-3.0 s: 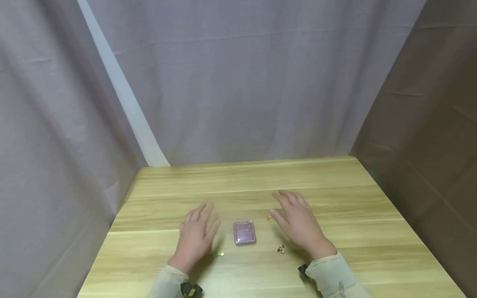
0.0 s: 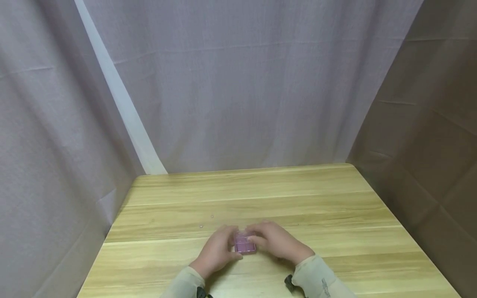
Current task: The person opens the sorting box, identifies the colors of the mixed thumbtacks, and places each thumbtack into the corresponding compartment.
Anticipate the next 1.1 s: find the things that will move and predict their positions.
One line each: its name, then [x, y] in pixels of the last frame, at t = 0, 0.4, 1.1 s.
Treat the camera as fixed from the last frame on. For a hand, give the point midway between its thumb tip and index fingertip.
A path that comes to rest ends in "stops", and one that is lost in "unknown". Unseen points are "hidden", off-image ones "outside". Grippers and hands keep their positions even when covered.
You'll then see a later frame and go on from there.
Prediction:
right hand: [255, 233] [254, 225] [253, 222]

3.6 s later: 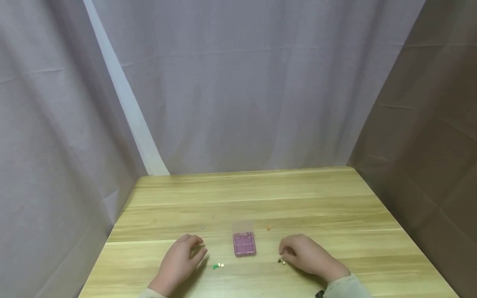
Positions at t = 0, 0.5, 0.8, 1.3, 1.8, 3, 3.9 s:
gold thumbtack: [282, 255] [284, 253] [280, 251] [262, 246] [250, 247] stops
right hand: [289, 255] [292, 252] [287, 250] [269, 246] [258, 246] [270, 241] [290, 248]

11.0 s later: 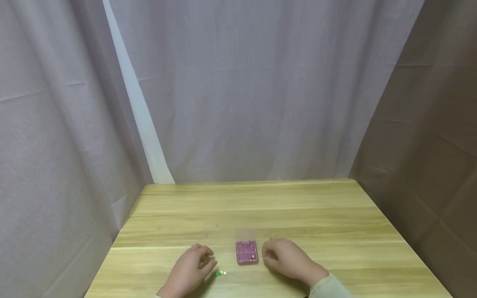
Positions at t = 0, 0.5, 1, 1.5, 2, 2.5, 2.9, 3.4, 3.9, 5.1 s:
gold thumbtack: [264, 258] [252, 257] [250, 256] [251, 257] hidden hidden hidden hidden hidden hidden
gold thumbtack: [285, 267] [285, 267] [285, 267] [285, 267] [285, 267] [285, 267] [285, 267] [282, 270] [286, 271] [266, 253]
right hand: [272, 258] [260, 257] [258, 256] [259, 256] [275, 258] [287, 263] [288, 269] [289, 271] [295, 273] [275, 254]

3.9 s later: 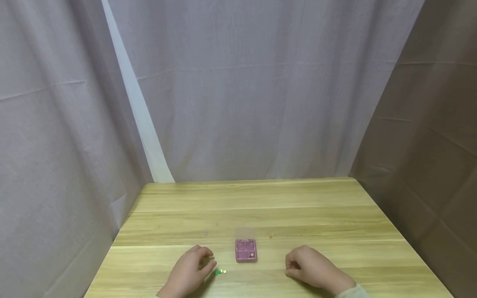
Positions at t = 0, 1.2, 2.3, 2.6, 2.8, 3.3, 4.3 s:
gold thumbtack: [286, 270] [266, 252] [251, 252] [250, 251] [249, 252] stops
left hand: [224, 258] [222, 258] [222, 263] [223, 264] [223, 264] [224, 267] [226, 270]
right hand: [295, 272] [275, 253] [258, 252] [256, 253] [257, 252] [265, 245] [272, 246]

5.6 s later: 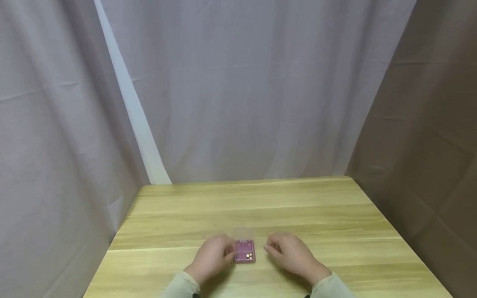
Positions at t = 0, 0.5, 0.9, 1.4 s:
left hand: [243, 254] [244, 256] [242, 257] [229, 259]

